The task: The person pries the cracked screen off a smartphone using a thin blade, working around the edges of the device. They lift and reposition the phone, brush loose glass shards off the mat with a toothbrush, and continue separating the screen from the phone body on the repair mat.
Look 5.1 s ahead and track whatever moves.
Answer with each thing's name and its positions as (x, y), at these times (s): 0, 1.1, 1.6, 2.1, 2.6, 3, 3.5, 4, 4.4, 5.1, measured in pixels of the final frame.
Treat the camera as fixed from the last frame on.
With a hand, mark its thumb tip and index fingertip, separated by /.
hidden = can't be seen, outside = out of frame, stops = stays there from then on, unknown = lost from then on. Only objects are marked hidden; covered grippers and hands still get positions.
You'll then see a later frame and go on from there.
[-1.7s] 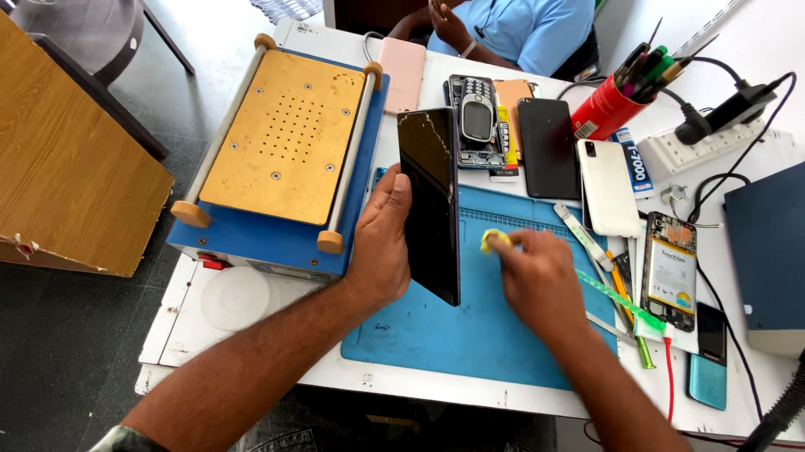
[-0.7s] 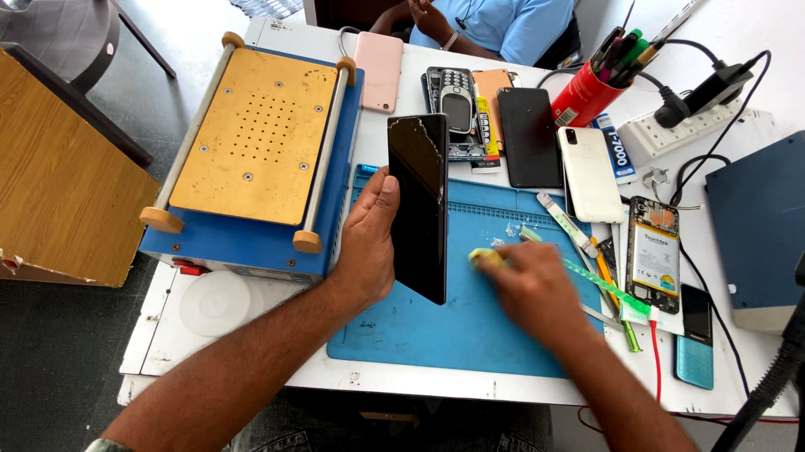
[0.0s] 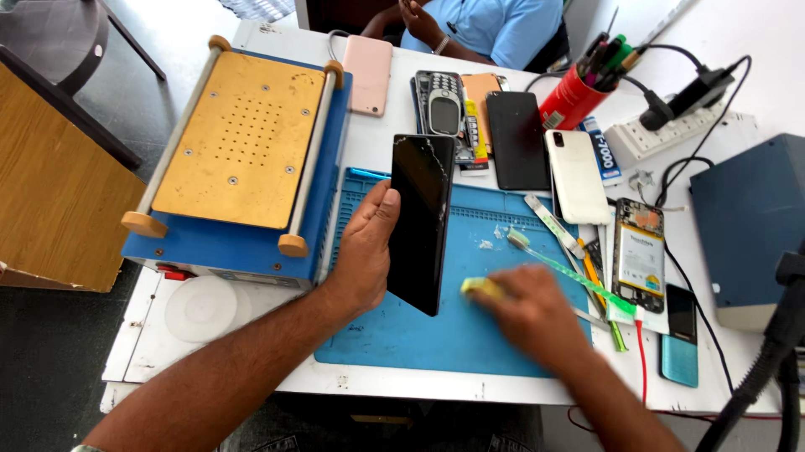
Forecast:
black smartphone with cracked screen: (420, 223) (423, 234) (420, 231) (436, 237) (464, 271) (463, 310) stops
small yellow cloth: (481, 289) (592, 312) (563, 270) (646, 230) stops
flat white and green pry blade: (553, 226) (553, 226) (553, 226) (553, 226) (553, 226) (553, 226) (548, 222) (545, 212) (566, 202) (626, 319)
left hand: (391, 192)/(419, 183) (395, 202)/(424, 205) (390, 201)/(419, 202) (420, 209)/(435, 204) (402, 190)/(425, 179) (443, 246)/(446, 222) (439, 247)/(443, 246) (434, 230)/(441, 228) (445, 253)/(446, 248) (463, 327)/(460, 279)
right hand: (481, 314)/(466, 305) (591, 329)/(599, 317) (576, 288)/(576, 279) (604, 239)/(604, 229) (504, 275)/(489, 254) (494, 286)/(479, 274) (557, 225)/(560, 223) (548, 225)/(561, 223) (572, 207)/(574, 205) (610, 325)/(600, 320)

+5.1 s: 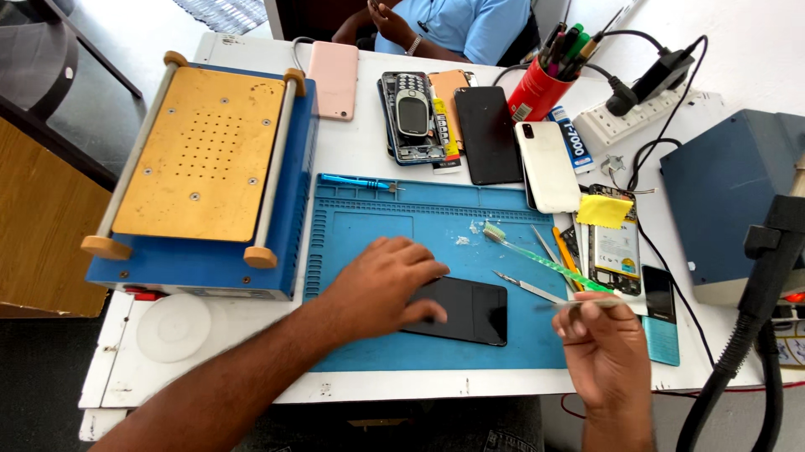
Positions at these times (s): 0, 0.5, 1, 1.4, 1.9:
black smartphone with cracked screen: (450, 309) (450, 313) (434, 304) stops
flat white and green pry blade: (604, 300) (553, 341) (515, 400) (516, 396) (532, 383)
left hand: (445, 321)/(441, 273) (439, 353)/(453, 293) (442, 355)/(456, 299) (439, 354)/(455, 304) (439, 353)/(451, 307)
right hand: (591, 307)/(581, 303) (521, 333)/(523, 321) (500, 394)/(490, 365) (500, 389)/(486, 362) (510, 378)/(493, 363)

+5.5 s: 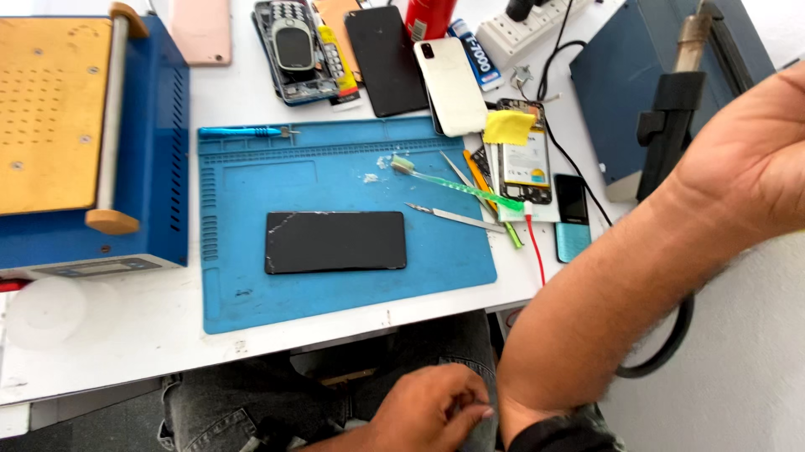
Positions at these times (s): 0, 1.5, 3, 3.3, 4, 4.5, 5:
black smartphone with cracked screen: (335, 241) (371, 247) (376, 249) (378, 249) (377, 250) (374, 251) (355, 240)
flat white and green pry blade: hidden (438, 324) (477, 304) (466, 319) (569, 280) (527, 298) (456, 267)
left hand: (483, 411)/(479, 403) (368, 285)/(382, 237) (372, 286)/(387, 240) (372, 289)/(387, 243) (371, 287)/(384, 241) (369, 291)/(385, 242) (369, 276)/(367, 227)
right hand: outside (428, 305)/(419, 289) (456, 300)/(441, 284) (449, 302)/(442, 292) (521, 289)/(512, 283) (539, 290)/(479, 297) (455, 282)/(419, 253)

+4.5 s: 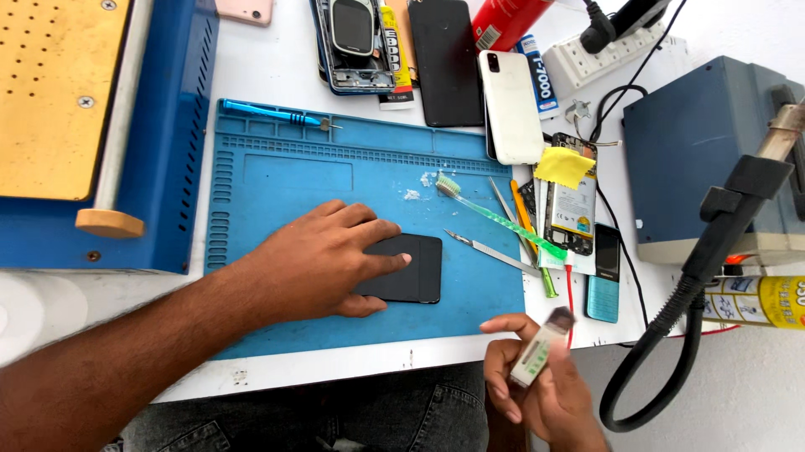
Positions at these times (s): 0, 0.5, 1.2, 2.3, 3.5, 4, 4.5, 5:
black smartphone with cracked screen: (385, 267) (366, 252) (364, 256) (367, 253) stops
flat white and green pry blade: (541, 347) (473, 302) (475, 303) (446, 297) (468, 305) (432, 294) (473, 296) (463, 313)
left hand: (378, 313)/(401, 262) (381, 297)/(387, 243) (398, 299)/(388, 239) (401, 294)/(392, 238) stops
right hand: (557, 343)/(487, 333) (468, 315)/(437, 281) (468, 318)/(442, 290) (455, 319)/(443, 284) (447, 308)/(442, 288) (427, 314)/(431, 290) (455, 302)/(452, 283) (442, 310)/(439, 282)

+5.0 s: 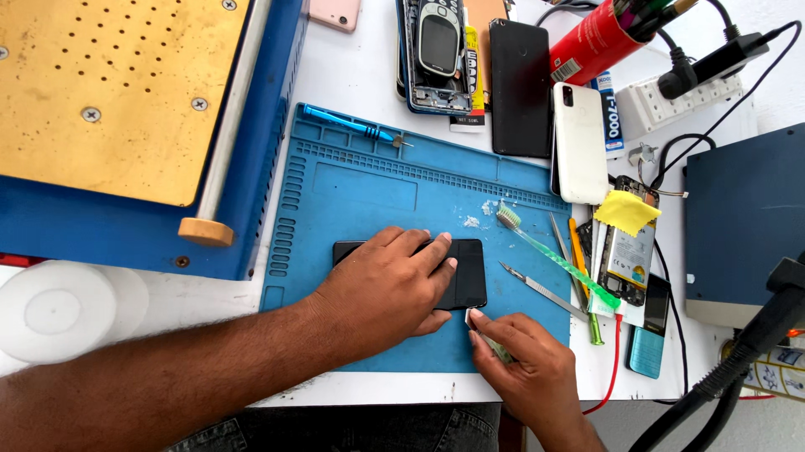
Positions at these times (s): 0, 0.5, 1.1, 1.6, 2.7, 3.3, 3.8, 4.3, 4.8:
flat white and green pry blade: (496, 347) (496, 342) (499, 341) (495, 347) (465, 316) (489, 310) (502, 306) (515, 346) (518, 352)
right hand: (474, 340)/(474, 311) (469, 336)/(469, 314) (484, 341)/(485, 317) (474, 342)/(475, 313) (459, 335)/(466, 308) (492, 314)/(482, 309) (506, 308)/(496, 292) (490, 294)/(490, 308) (490, 298)/(487, 314)

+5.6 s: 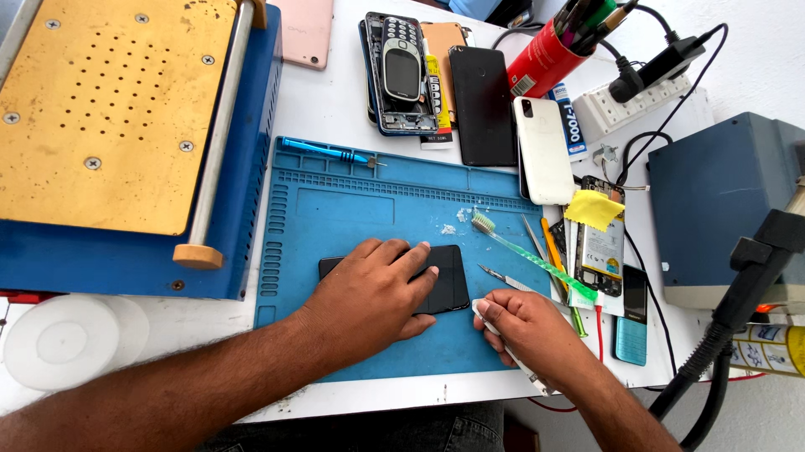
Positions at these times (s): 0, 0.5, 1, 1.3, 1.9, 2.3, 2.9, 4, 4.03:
flat white and green pry blade: (512, 350) (506, 353) (504, 359) (506, 349) (493, 334) (484, 324) (484, 315) (489, 310) (489, 310)
left hand: (427, 327)/(423, 274) (427, 328)/(421, 275) (426, 331)/(421, 278) (428, 329)/(423, 277) (410, 276)/(423, 248) (377, 226)/(396, 207) (366, 215)/(402, 190) (362, 191)/(390, 162) (364, 190)/(391, 161)
right hand: (479, 304)/(482, 335) (476, 304)/(478, 336) (474, 307)/(473, 337) (476, 301)/(476, 328) (512, 327)/(506, 304) (489, 335)/(487, 309) (485, 327)/(488, 308) (492, 320)/(492, 302) (492, 319)/(493, 301)

